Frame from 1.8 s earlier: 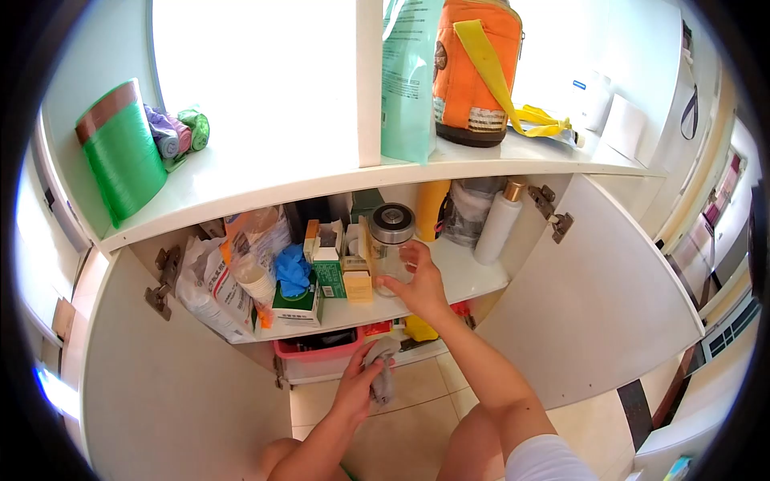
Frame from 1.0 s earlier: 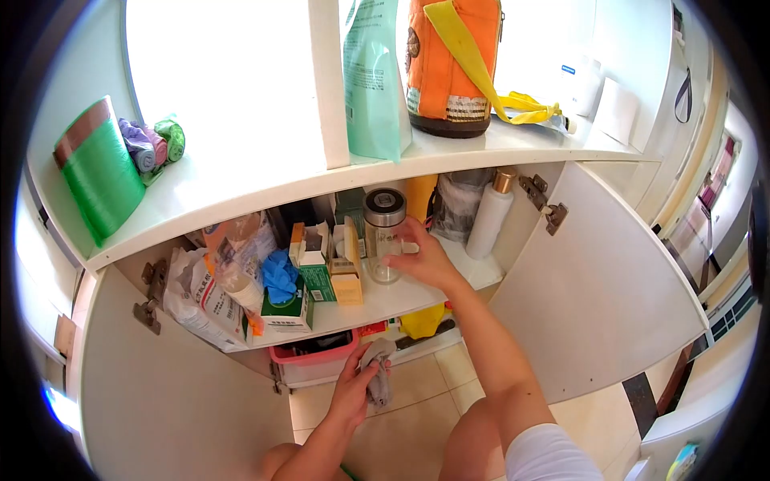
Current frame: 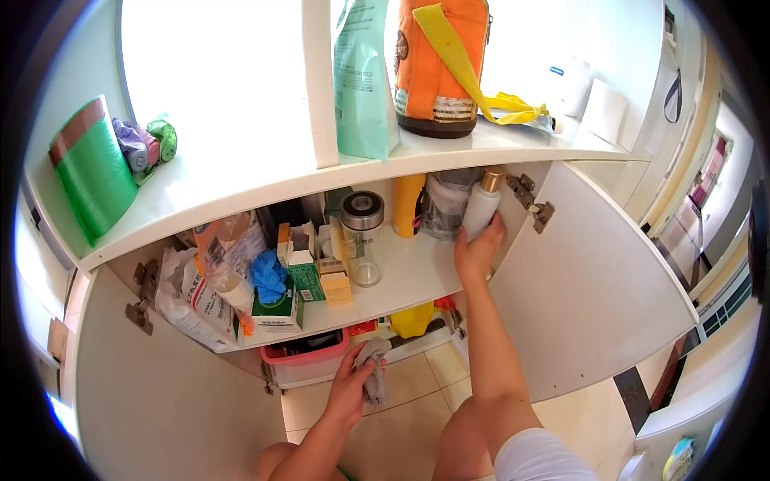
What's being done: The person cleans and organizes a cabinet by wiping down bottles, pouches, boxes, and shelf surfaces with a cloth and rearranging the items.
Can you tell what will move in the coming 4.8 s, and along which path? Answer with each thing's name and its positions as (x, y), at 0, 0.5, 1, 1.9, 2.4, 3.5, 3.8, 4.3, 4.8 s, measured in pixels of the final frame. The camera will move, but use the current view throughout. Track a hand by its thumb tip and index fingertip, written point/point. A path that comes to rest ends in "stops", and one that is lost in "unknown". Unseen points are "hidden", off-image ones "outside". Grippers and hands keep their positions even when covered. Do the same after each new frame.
white bottle with gold cap: (480, 208) (476, 209) (407, 221) (406, 226) (406, 226) (406, 226) (406, 226) (415, 222) (475, 214)
gray cleaning cloth: (372, 367) (371, 370) (370, 372) (460, 259) (471, 247) (414, 369) (403, 353) (392, 328) (390, 320)
left hand: (372, 362)/(368, 344) (369, 364)/(364, 345) (370, 363)/(366, 344) (405, 350)/(399, 331) (404, 357)/(400, 338) (400, 360)/(397, 348) (393, 340)/(401, 333) (378, 316)/(383, 309) (377, 310)/(384, 304)
right hand: (463, 229)/(497, 212) (462, 229)/(490, 213) (395, 246)/(426, 222) (463, 281)/(457, 267) (464, 259)/(466, 254) (414, 374)/(397, 354) (428, 306)/(425, 282) (403, 258)/(422, 231) (457, 243)/(481, 225)

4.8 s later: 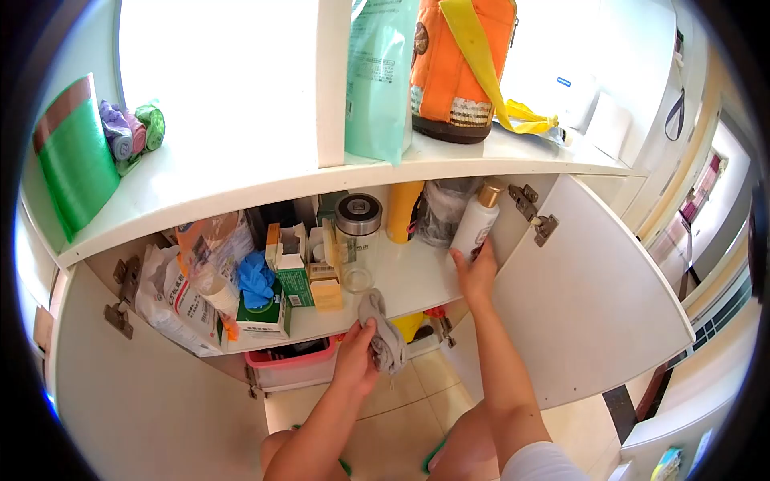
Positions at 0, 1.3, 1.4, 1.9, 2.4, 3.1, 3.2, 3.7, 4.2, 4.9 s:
clear glass bottle with metal lid: (357, 242) (357, 242) (358, 243) (390, 242) (439, 237) stops
gray cleaning cloth: (383, 331) (370, 345) (369, 345) (365, 343) (369, 341) (368, 341) (369, 342) (389, 284) (364, 241) (360, 324)
left hand: (370, 320)/(377, 313) (357, 334)/(364, 325) (355, 334)/(361, 326) (352, 331)/(359, 321) (355, 331)/(362, 323) (353, 330)/(360, 321) (355, 330)/(362, 322) (352, 325)/(372, 320) (347, 331)/(360, 324) (349, 334)/(348, 325)
right hand: (453, 253)/(479, 234) (372, 286)/(395, 251) (355, 283)/(382, 245) (378, 281)/(405, 253) (423, 270)/(452, 249) (437, 278)/(461, 262) (419, 300)/(435, 278) (397, 300)/(393, 281) (372, 258)/(351, 245) (387, 339)/(361, 331)

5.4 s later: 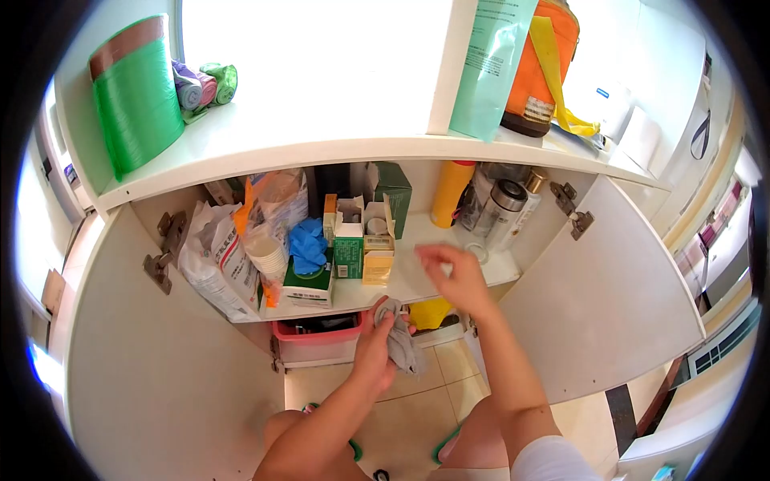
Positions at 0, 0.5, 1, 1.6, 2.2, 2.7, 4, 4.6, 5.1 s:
gray cleaning cloth: (401, 337) (400, 329) (395, 324) (397, 326) (394, 330) (394, 330) (381, 328) (390, 330) (383, 331)
dark green and white carton: (389, 195) (388, 192) (405, 206) (440, 215) (430, 217) (417, 201) stops
open pale yellow carton: (378, 245) (378, 245) (378, 245) (378, 245) (378, 245) (378, 245) (405, 245) (460, 238) (461, 236)
left hand: (391, 314)/(388, 298) (396, 308)/(391, 290) (392, 302)/(384, 283) (395, 307)/(388, 286) (390, 308)/(386, 288) (389, 307)/(383, 287) (378, 313)/(362, 292) stops
right hand: (425, 265)/(421, 247) (370, 189)/(405, 167) (404, 188)/(426, 177) (456, 204)/(447, 175) (449, 209)/(438, 190) (434, 186)/(424, 178) (394, 277)/(419, 259) (449, 268)/(473, 247) (455, 264)/(483, 249)

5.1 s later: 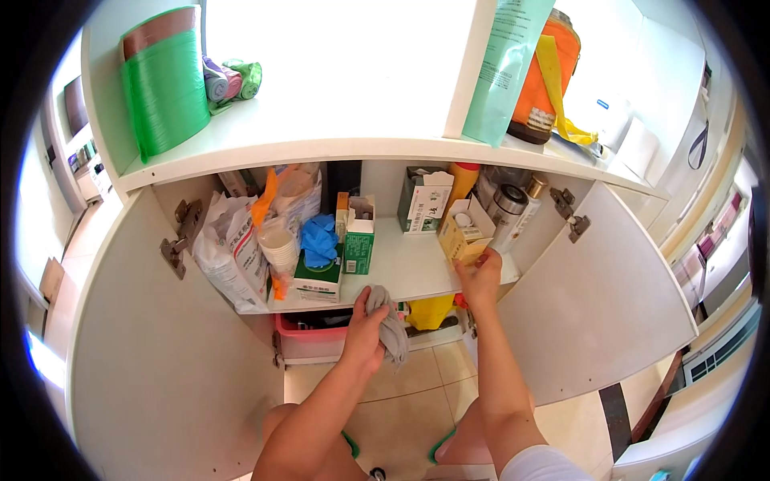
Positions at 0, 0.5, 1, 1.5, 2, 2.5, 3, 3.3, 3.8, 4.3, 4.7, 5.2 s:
gray cleaning cloth: (389, 325) (377, 323) (370, 325) (373, 325) (377, 328) (380, 327) (381, 319) (407, 262) (381, 227) (357, 262) (375, 219) (363, 244)
open green and white carton: (359, 237) (359, 237) (360, 234) (402, 242) (450, 245) (446, 236) stops
left hand: (386, 308)/(372, 288) (376, 308)/(349, 290) (370, 311)/(357, 291) (373, 311)/(358, 291) (375, 313)/(362, 293) (379, 311)/(365, 290) (374, 303)/(371, 291) (377, 312)/(364, 298) (381, 319)/(369, 302) (378, 322)/(371, 308) (378, 317)/(370, 303) (360, 317)/(344, 302)
right hand: (458, 263)/(485, 250) (384, 276)/(399, 253) (345, 256)/(377, 226) (392, 260)/(411, 246) (443, 267)/(469, 260) (446, 257)/(471, 263) (386, 338)/(386, 314) (414, 277)/(408, 259) (389, 245)/(373, 236) (378, 290)/(356, 273) (368, 233)/(369, 218) (379, 270)/(362, 250)

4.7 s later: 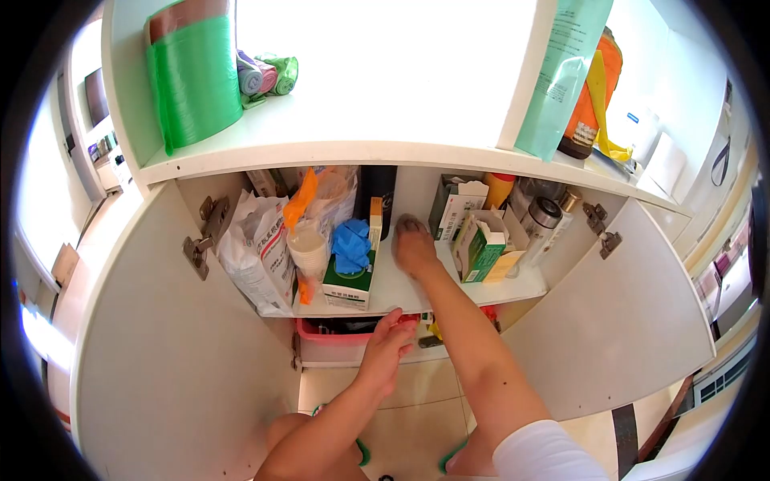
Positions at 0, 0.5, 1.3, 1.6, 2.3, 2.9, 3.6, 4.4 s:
gray cleaning cloth: (407, 226) (394, 252) (442, 292) (401, 362) (385, 350) (372, 342) (386, 373) (394, 371)
slim orange and white box: (375, 220) (375, 220) (375, 220) (375, 220) (377, 215) (405, 255) (407, 258) (426, 252)
crumpled blue rubber gloves: (350, 245) (350, 245) (350, 245) (350, 245) (349, 244) (358, 251) (385, 324) (401, 327)
left hand: (408, 327)/(400, 312) (390, 327)/(373, 310) (390, 329)/(366, 310) (389, 322)/(384, 313) (368, 318)/(374, 306) (344, 306)/(365, 305) (379, 322)/(376, 312) (393, 323)/(391, 311)
right hand: (399, 240)/(400, 224) (409, 279)/(393, 257) (454, 318)/(439, 300) (407, 357)/(392, 337) (346, 263)/(361, 217) (378, 273)/(377, 256) (429, 282)/(431, 252) (432, 285)/(447, 232)

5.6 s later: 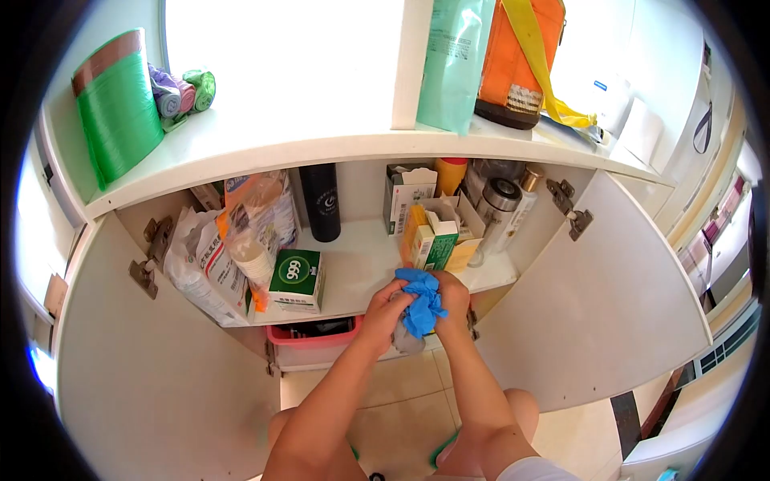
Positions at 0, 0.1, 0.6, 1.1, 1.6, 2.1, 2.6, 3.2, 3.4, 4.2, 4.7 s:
gray cleaning cloth: (408, 340) (408, 336) (391, 348) (332, 381) (333, 377) (339, 375) (335, 377) (330, 368) (330, 360) (292, 271) (292, 271)
crumpled blue rubber gloves: (421, 301) (421, 296) (412, 302) (324, 335) (324, 329) (332, 327) (333, 329) (325, 319) (319, 314) (325, 310) (338, 320)
green and white 999 medicine box: (296, 279) (296, 279) (296, 279) (296, 279) (338, 258) (355, 245) (356, 230) (365, 220) stops
left hand: (413, 294)/(420, 284) (412, 289)/(419, 280) (398, 296)/(404, 288) (305, 331)/(306, 322) (302, 326)/(306, 317) (312, 324)/(316, 314) (312, 325)/(316, 316) (300, 319)/(304, 310) (294, 318)/(299, 310) (291, 311)/(300, 300) (332, 317)/(332, 304)
right hand: (426, 285)/(427, 275) (425, 281)/(426, 273) (423, 278)/(426, 279) (323, 310)/(325, 259) (346, 283)/(364, 225) (370, 270)/(364, 239) (357, 257)/(354, 230) (332, 308)/(333, 280) (340, 358)/(347, 319) (320, 285)/(313, 266) (341, 351)/(326, 316)

